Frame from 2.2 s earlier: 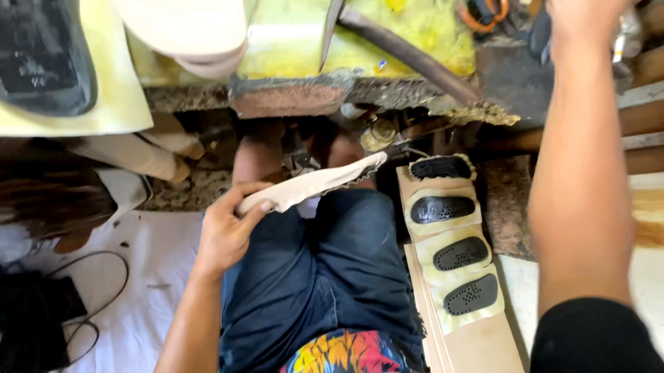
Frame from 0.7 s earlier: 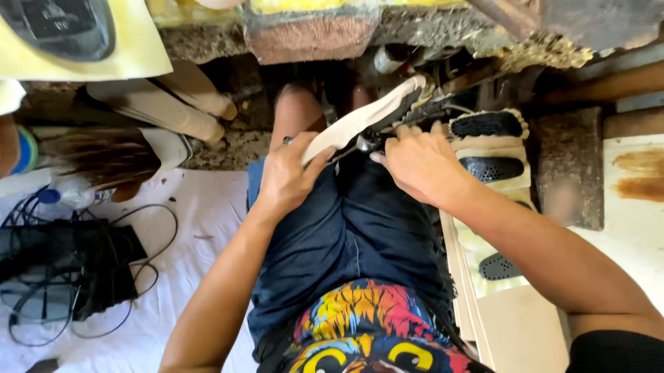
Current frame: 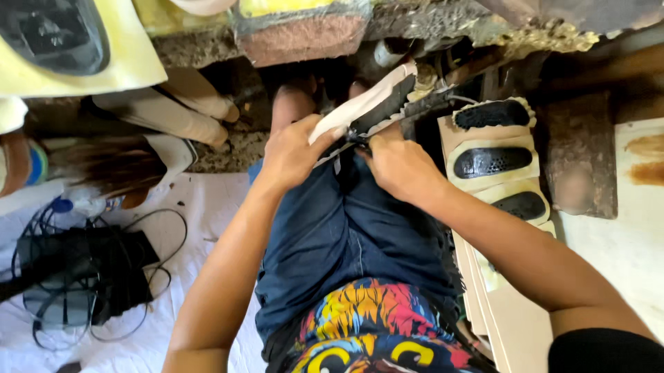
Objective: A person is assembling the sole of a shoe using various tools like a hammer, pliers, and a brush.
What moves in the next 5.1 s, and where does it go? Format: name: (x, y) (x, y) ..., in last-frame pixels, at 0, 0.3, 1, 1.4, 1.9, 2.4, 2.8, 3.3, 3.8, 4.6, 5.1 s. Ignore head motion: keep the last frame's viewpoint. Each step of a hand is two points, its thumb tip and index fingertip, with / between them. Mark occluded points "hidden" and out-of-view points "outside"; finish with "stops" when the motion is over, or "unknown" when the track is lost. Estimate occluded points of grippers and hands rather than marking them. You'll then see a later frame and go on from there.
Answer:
black shoe sole wrapped in beige material: (358, 114) (368, 119) (372, 122) (371, 131) (361, 145) (357, 150) (365, 149) (373, 139) (362, 159) (377, 142) (375, 142)
black metal pincer pliers: (363, 143) (393, 141) (380, 148) (394, 142) (384, 139) (387, 131) (390, 147) (420, 118) (388, 145) (427, 118) (408, 131)
left hand: (336, 137)/(332, 128) (347, 154)/(331, 148) (356, 141)/(347, 144) (355, 151)/(337, 157) (355, 137)/(357, 134) (354, 130)/(360, 129) (367, 125)/(369, 127) (373, 146)/(368, 127) (366, 145)/(366, 126) (376, 141)/(382, 116) (379, 135)/(376, 113)
right hand: (359, 159)/(379, 158) (395, 160)/(412, 154) (386, 164)/(402, 156) (394, 149)/(415, 142) (390, 142)/(409, 133) (386, 139)/(404, 132) (401, 158)/(418, 153) (385, 124)/(407, 132) (369, 136)/(379, 134) (399, 131)/(426, 137) (420, 142)/(426, 117)

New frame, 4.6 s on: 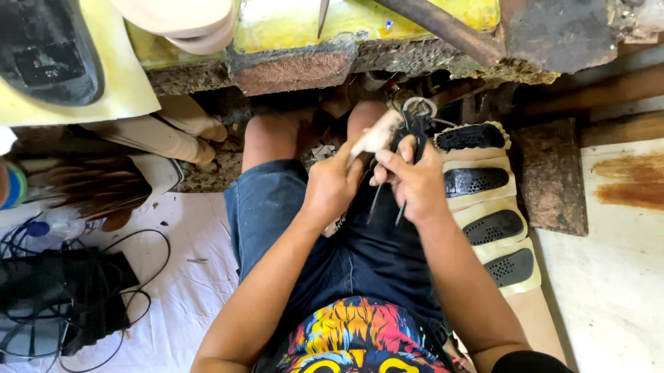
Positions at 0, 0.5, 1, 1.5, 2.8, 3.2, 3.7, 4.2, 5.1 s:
black shoe sole wrapped in beige material: (363, 161) (362, 162) (360, 169) (355, 170) (354, 177) (354, 176) (353, 181) (362, 181) (354, 180)
black metal pincer pliers: (411, 140) (392, 151) (395, 148) (386, 151) (392, 143) (390, 145) (376, 158) (401, 144) (397, 143)
left hand: (363, 160)/(368, 136) (365, 155)/(362, 134) (361, 141)/(375, 131) (364, 136)/(374, 119) (352, 132)/(365, 122) (357, 130)/(369, 122) (354, 129)/(364, 111) (370, 140)/(382, 123) (359, 137)/(367, 128)
right hand: (384, 152)/(410, 158) (405, 161)/(410, 138) (400, 158)/(419, 148) (390, 166)/(408, 160) (389, 149)/(405, 155) (388, 152)/(399, 151) (379, 168)/(397, 165) (414, 162)/(426, 157) (399, 162)/(415, 164)

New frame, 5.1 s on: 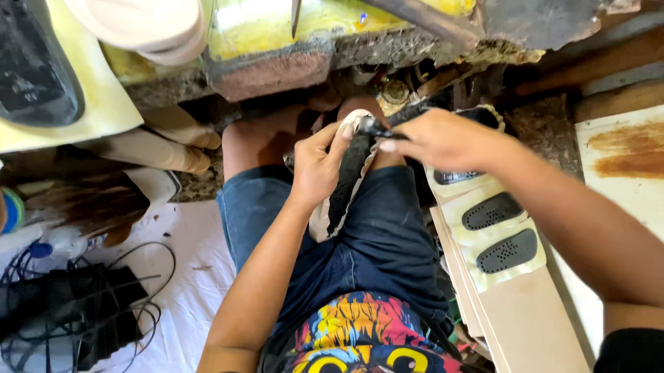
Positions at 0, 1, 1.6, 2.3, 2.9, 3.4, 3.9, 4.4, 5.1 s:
black shoe sole wrapped in beige material: (347, 174) (355, 175) (362, 175) (356, 178) (357, 177) (348, 181) (344, 182) (362, 183) (334, 189)
black metal pincer pliers: (386, 134) (389, 152) (390, 160) (385, 175) (377, 181) (371, 173) (362, 180) (396, 200) (353, 203)
left hand: (347, 131)/(355, 120) (360, 142)/(368, 135) (368, 137)/(377, 130) (365, 145)/(373, 134) (360, 157)/(369, 144) (347, 148)/(352, 136) (338, 145)/(344, 134) (357, 186)/(363, 164) (325, 186)/(330, 158)
right hand: (389, 153)/(406, 153) (391, 161)/(409, 170) (390, 174)/(410, 178) (389, 188)/(404, 181) (374, 194)/(386, 203) (364, 182)/(380, 187) (361, 188)/(374, 194) (393, 215)/(413, 251) (346, 208)/(361, 229)

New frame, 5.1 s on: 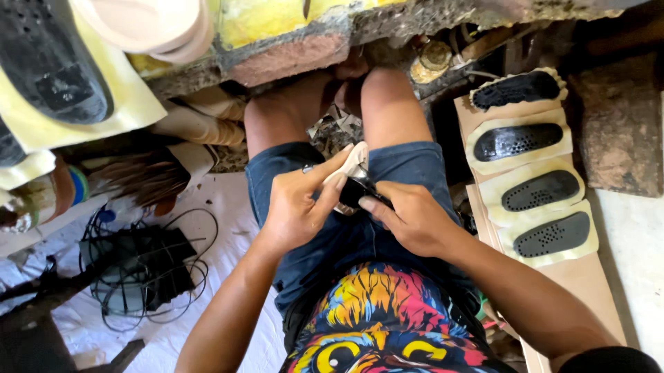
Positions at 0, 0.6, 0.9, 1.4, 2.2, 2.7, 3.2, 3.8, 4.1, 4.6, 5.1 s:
black shoe sole wrapped in beige material: (351, 181) (338, 189) (335, 197) (314, 189) (304, 169) (307, 160) (294, 166) (300, 161) (299, 166) (303, 173) (305, 165)
black metal pincer pliers: (372, 192) (361, 211) (367, 199) (326, 196) (309, 187) (319, 185) (329, 174) (313, 171) (308, 174) (309, 191) (314, 183)
left hand: (341, 177)/(347, 149) (323, 182)/(331, 160) (320, 191)/(329, 168) (289, 180)/(297, 164) (277, 174)/(284, 157) (278, 162)/(285, 151) (281, 164)/(292, 149) (274, 162)/(281, 154) (273, 167)/(277, 158) (277, 170)/(284, 156) (269, 175)/(280, 160)
right hand: (364, 198)/(380, 218) (347, 209)/(366, 225) (362, 214)/(385, 233) (324, 207)/(338, 206) (309, 207)/(326, 205) (318, 196)/(330, 187) (327, 191)/(340, 190) (320, 183)/(331, 178) (326, 174)/(331, 173) (313, 194)/(327, 187) (320, 203)/(340, 201)

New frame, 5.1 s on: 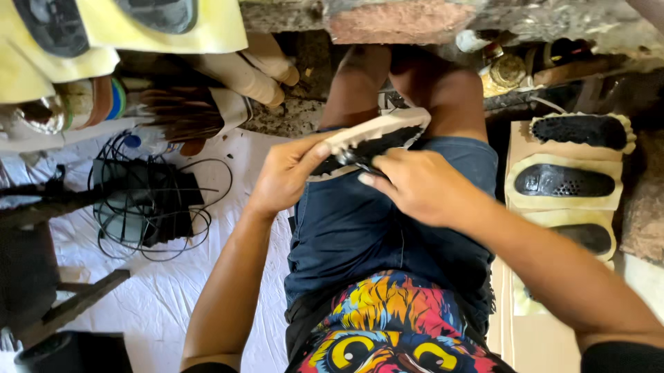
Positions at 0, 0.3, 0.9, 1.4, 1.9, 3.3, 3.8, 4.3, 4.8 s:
black shoe sole wrapped in beige material: (365, 143) (365, 139) (364, 152) (373, 143) (368, 148) (429, 209) (452, 221) (453, 184) (433, 196)
black metal pincer pliers: (363, 164) (350, 161) (351, 177) (364, 174) (359, 174) hidden hidden hidden hidden
cobbler's hammer with dark wooden handle: hidden hidden hidden hidden hidden hidden (512, 202) (571, 214) (540, 220)
left hand: (325, 142)/(339, 129) (323, 136)/(336, 127) (328, 152)/(336, 141) (334, 157)/(343, 144) (332, 153)/(338, 143) (409, 180)/(406, 172) (445, 192)/(447, 171) (465, 150)/(453, 133) (448, 182)/(432, 179)
right hand: (364, 186)/(384, 191) (347, 169)/(361, 173) (344, 180)/(367, 202) (364, 188)/(369, 202) (354, 183)/(369, 186) unknown

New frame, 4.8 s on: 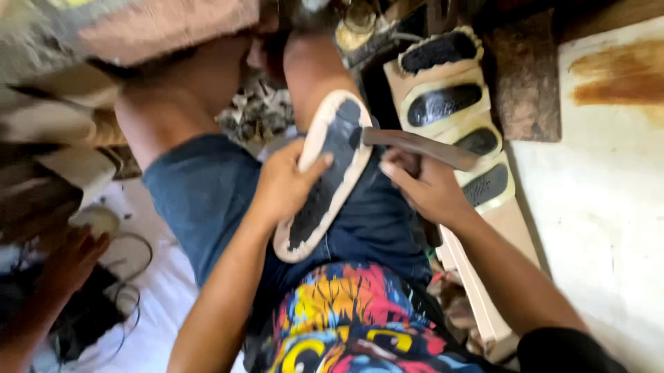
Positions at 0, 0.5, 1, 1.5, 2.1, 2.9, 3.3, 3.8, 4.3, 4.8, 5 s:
black shoe sole wrapped in beige material: (326, 176) (317, 178) (324, 183) (324, 178) (325, 175) (337, 174) (328, 177) (332, 168) (328, 156) (330, 138) (321, 128)
cobbler's hammer with dark wooden handle: (415, 164) (406, 125) (421, 108) (411, 118) (370, 126) (426, 182) (442, 210) (404, 203) (434, 177) (387, 194) (381, 197)
left hand: (331, 157)/(318, 159) (326, 157)/(315, 159) (329, 155)/(320, 162) (333, 155)/(319, 163) (335, 152)/(322, 159) (339, 155)/(329, 162) (332, 146)/(321, 162) (335, 143)/(325, 155) (331, 129)/(326, 132) (314, 114)/(310, 115) (309, 114)/(307, 116)
right hand: (409, 173)/(417, 158) (394, 110)/(405, 117) (383, 85)/(390, 116) (347, 118)/(339, 100) (343, 140)/(339, 122) (386, 173)/(387, 157) (390, 182)/(390, 148) (370, 208)/(385, 207) (404, 180)/(397, 172) (352, 187)/(354, 166) (357, 198)/(357, 183)

